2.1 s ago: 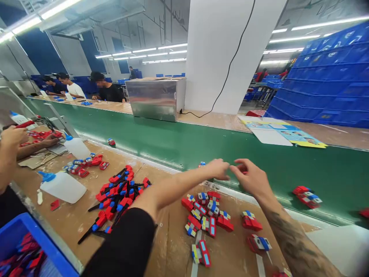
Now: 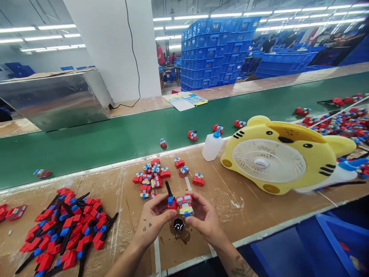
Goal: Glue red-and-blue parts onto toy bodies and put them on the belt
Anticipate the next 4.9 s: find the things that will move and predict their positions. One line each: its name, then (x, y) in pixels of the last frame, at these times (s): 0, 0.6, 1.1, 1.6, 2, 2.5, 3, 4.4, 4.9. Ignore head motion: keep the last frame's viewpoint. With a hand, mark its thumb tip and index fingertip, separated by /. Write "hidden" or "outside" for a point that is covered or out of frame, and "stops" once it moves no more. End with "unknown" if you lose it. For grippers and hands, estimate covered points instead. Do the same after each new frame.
red toy robot body: (184, 205) (160, 143) (165, 151) (170, 140) stops
red-and-blue arm part with black stick: (171, 200) (159, 137) (167, 141) (169, 137) stops
red toy robot body: (163, 143) (169, 142) (182, 146) (185, 202) (186, 215) (198, 208) (202, 208) (181, 208) (171, 146)
red-and-blue arm part with black stick: hidden hidden hidden hidden (119, 186) (112, 187) (139, 207) (168, 200) (171, 136)
left hand: (176, 210)/(173, 195) (161, 142)/(157, 139) (160, 148)/(155, 135) (102, 202)/(100, 200) (118, 191)/(123, 188) (117, 188)/(116, 187) (145, 207)/(156, 202) (172, 208)/(173, 193) (172, 144)/(168, 141)
right hand: (187, 217)/(187, 193) (169, 140)/(172, 139) (175, 146)/(175, 144) (185, 211)/(177, 192) (187, 242)/(185, 206) (201, 223)/(201, 200) (209, 220)/(206, 199) (178, 218)/(178, 197) (170, 157)/(175, 143)

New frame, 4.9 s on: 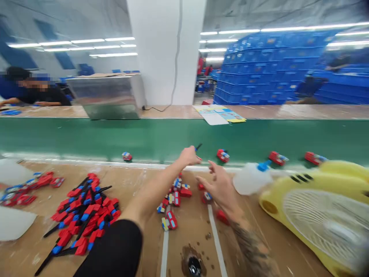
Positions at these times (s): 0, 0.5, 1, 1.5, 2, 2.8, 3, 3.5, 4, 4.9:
white glue bottle with blue nozzle: (251, 178) (251, 178) (251, 178) (251, 178) (251, 178) (251, 178) (251, 178) (251, 178) (251, 178) (283, 205)
red toy robot body: (127, 156) (127, 156) (135, 155) (201, 219) (220, 254) (222, 258) (218, 257) (198, 247) (181, 184) (184, 157)
red toy robot body: (195, 159) (217, 163) (244, 167) stops
red-and-blue arm part with black stick: (197, 148) (201, 149) (205, 150) (205, 150) (205, 150) (205, 150) (205, 150) (205, 150) (205, 150) hidden
red-and-blue arm part with black stick: hidden hidden hidden hidden (137, 233) (171, 267) (170, 267) (173, 227) (173, 170) (185, 148)
left hand: (201, 161)/(196, 155) (162, 166)/(160, 160) (106, 209)/(114, 203) unknown
right hand: (199, 176)/(207, 162) (161, 141)/(162, 140) (133, 158)/(136, 155) (213, 216)/(194, 206) outside/(224, 242) outside/(236, 253) outside/(234, 251) outside/(210, 241) (205, 206)/(217, 184) (283, 210)/(278, 195)

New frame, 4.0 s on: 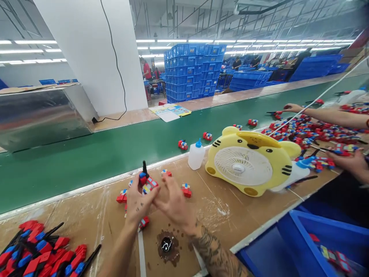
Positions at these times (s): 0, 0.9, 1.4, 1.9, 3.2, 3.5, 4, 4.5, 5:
white glue bottle with blue nozzle: (196, 155) (213, 167) (216, 240) (210, 239) hidden (207, 239) (195, 169) (191, 155) (191, 155)
red toy robot body: (150, 186) (151, 160) (174, 147) stops
red-and-blue arm part with black stick: (143, 176) (152, 150) (172, 145) stops
red-and-blue arm part with black stick: hidden hidden (90, 258) (81, 272) outside outside (100, 276) (127, 254) (140, 248)
red toy robot body: (186, 190) (186, 190) (186, 190) (186, 190) (186, 190) (186, 190) (186, 190) (186, 190) (193, 207)
left hand: (156, 185)/(146, 172) (148, 159)/(143, 154) (89, 250)/(91, 239) outside/(81, 265) outside outside outside/(110, 262) (130, 258)/(129, 238) (142, 255)/(139, 235)
right hand: (162, 193)/(167, 171) (209, 171)/(208, 162) (210, 258)/(199, 227) (203, 257)/(201, 235) unknown

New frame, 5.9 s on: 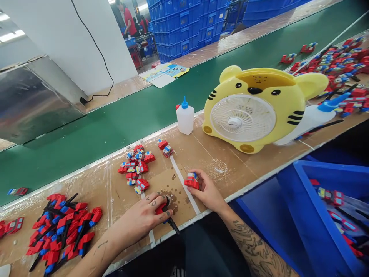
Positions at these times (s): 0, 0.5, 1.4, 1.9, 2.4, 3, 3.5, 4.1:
red-and-blue arm part with black stick: (165, 214) (140, 193) (87, 154) (125, 127) (118, 131) stops
red toy robot body: (192, 181) (180, 186) (112, 166) (131, 136) (164, 113) stops
red toy robot body: (168, 151) (168, 151) (168, 151) (169, 154) (171, 162) (179, 177) (183, 184) (187, 188)
red-and-blue arm part with black stick: hidden hidden hidden hidden hidden (97, 217) (117, 222) (163, 217)
left hand: (158, 213)/(177, 212) (152, 202)/(152, 183) (139, 169)/(131, 153) (140, 128)/(137, 128) (134, 136)/(128, 130) (96, 223)/(101, 214) (110, 229)/(111, 219) (155, 217)/(169, 214)
right hand: (187, 187)/(189, 173) (180, 196)/(180, 177) (130, 171)/(115, 164) (167, 155)/(161, 150) (166, 166)/(171, 160) (173, 180)/(171, 169) (187, 184)/(176, 173) (191, 193)/(183, 178)

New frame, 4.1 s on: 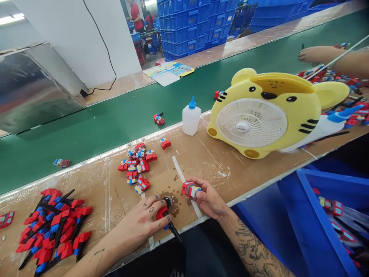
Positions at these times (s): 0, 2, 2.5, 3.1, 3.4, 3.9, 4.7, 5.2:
red toy robot body: (191, 190) (167, 114) stops
red-and-blue arm part with black stick: (165, 219) (141, 124) stops
red toy robot body: (165, 143) (180, 163) (193, 176) (188, 180) (190, 182) (194, 181) (180, 188) (175, 183)
red-and-blue arm part with black stick: hidden hidden (99, 232) (122, 220) (116, 219) (143, 221) (160, 194) (164, 179)
left hand: (157, 218)/(172, 217) (137, 136)/(130, 126) (83, 243)/(84, 234) (115, 226)/(117, 216) (111, 228)/(117, 226) (127, 226)/(138, 216) (153, 202)/(153, 189) (152, 191)/(151, 178)
right hand: (197, 196)/(188, 180) (171, 170)/(170, 155) (178, 186)/(178, 173) (179, 193)/(178, 170) (185, 179)/(179, 173) (193, 183)/(187, 174) (173, 204)/(174, 179) (163, 194)/(160, 176)

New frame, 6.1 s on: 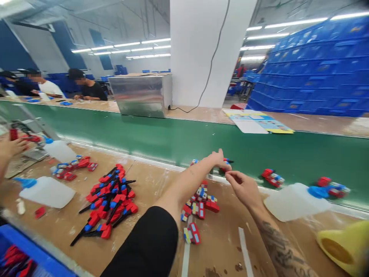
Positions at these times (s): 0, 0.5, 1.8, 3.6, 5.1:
red toy robot body: (225, 167) (235, 164) stops
red-and-blue arm part with black stick: (227, 161) (234, 161) (234, 161) (234, 161) hidden
red toy robot body: (194, 162) (200, 164) outside hidden (232, 169)
red-and-blue arm part with black stick: hidden hidden (185, 251) hidden (231, 165)
left hand: (226, 164)/(220, 153) (127, 195)/(132, 198) (168, 244)/(174, 236) unknown
right hand: (224, 174)/(222, 175) (198, 167)/(197, 162) outside (225, 210)/(230, 194) (248, 275)/(246, 249)

